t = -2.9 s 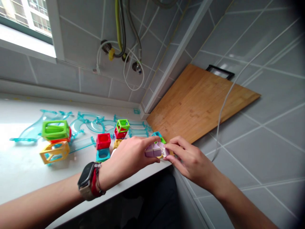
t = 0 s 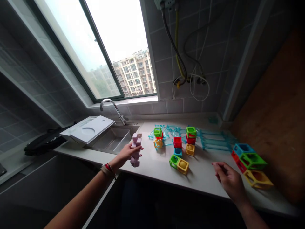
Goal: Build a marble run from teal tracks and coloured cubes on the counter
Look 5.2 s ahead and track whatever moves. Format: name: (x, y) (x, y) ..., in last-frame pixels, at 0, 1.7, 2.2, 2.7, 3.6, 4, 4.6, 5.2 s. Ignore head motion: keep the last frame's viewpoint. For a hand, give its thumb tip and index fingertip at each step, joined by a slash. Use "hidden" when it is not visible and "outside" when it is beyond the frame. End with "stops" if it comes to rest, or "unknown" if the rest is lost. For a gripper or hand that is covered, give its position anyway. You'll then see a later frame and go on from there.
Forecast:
lilac snake twist puzzle: (136, 149) (144, 131) (141, 130) (143, 128) (147, 125) (150, 122) stops
left hand: (143, 147)/(141, 146) (142, 133)/(142, 132) (138, 131)/(139, 132) (139, 131)/(139, 131) (148, 127)/(147, 126) (154, 122)/(153, 121) (139, 142)/(139, 141) (148, 171)/(151, 167)

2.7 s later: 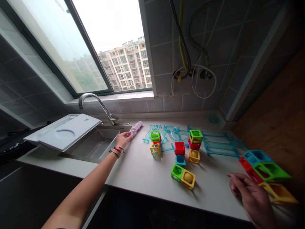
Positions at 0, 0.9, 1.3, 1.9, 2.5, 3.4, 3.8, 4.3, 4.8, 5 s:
lilac snake twist puzzle: (136, 129) (141, 125) (145, 122) stops
yellow cube with ball: (188, 179) (188, 179) (188, 179) (188, 179) (188, 179) (188, 179) (188, 179) (188, 179) (189, 175) (189, 172)
left hand: (132, 133)/(131, 132) (142, 128)/(141, 127) (149, 122)/(148, 121) (132, 150)/(133, 147) (145, 187)/(148, 182) (149, 190)/(150, 183) (162, 193)/(160, 190) (182, 190)/(200, 193) (180, 179)/(191, 171) (181, 177)/(187, 165)

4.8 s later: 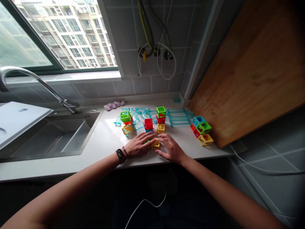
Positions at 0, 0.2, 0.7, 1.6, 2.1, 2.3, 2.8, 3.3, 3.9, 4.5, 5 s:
green cube: (147, 143) (147, 143) (149, 142) (150, 140) (147, 141) (146, 141) (144, 144) (144, 142) (146, 153) (134, 144) (149, 153)
yellow cube with ball: (156, 144) (156, 142) (158, 142) (161, 141) (163, 138) (163, 138) (162, 136) hidden hidden (159, 132) (156, 131)
left hand: (149, 148)/(157, 140) (150, 147)/(154, 137) (148, 146)/(152, 136) (144, 140)/(145, 139) (143, 140)/(144, 138) (141, 140)/(145, 137) (139, 143)/(144, 144) (144, 147)/(147, 137) (147, 156)/(151, 148) (133, 139)/(136, 138) (148, 145)/(153, 150)
right hand: (158, 151)/(156, 141) (159, 147)/(155, 142) (162, 146)/(158, 142) (166, 141)/(162, 134) (168, 139)/(165, 133) (169, 139)/(165, 134) (168, 136)/(166, 133) (157, 150)/(152, 140) (157, 150)/(150, 138) (165, 141)/(160, 138) (165, 117)/(169, 108)

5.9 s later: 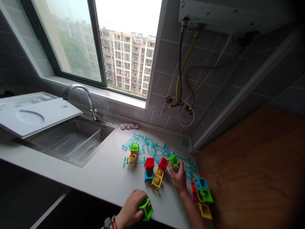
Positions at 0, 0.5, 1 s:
green cube: (146, 209) (144, 194) (142, 197)
green cube: (174, 162) (175, 199) (158, 196)
left hand: (149, 205)/(147, 207) (148, 191)/(151, 185) (146, 196)/(148, 188)
right hand: (170, 165)/(175, 161) (167, 202)/(174, 191) (154, 205)/(160, 197)

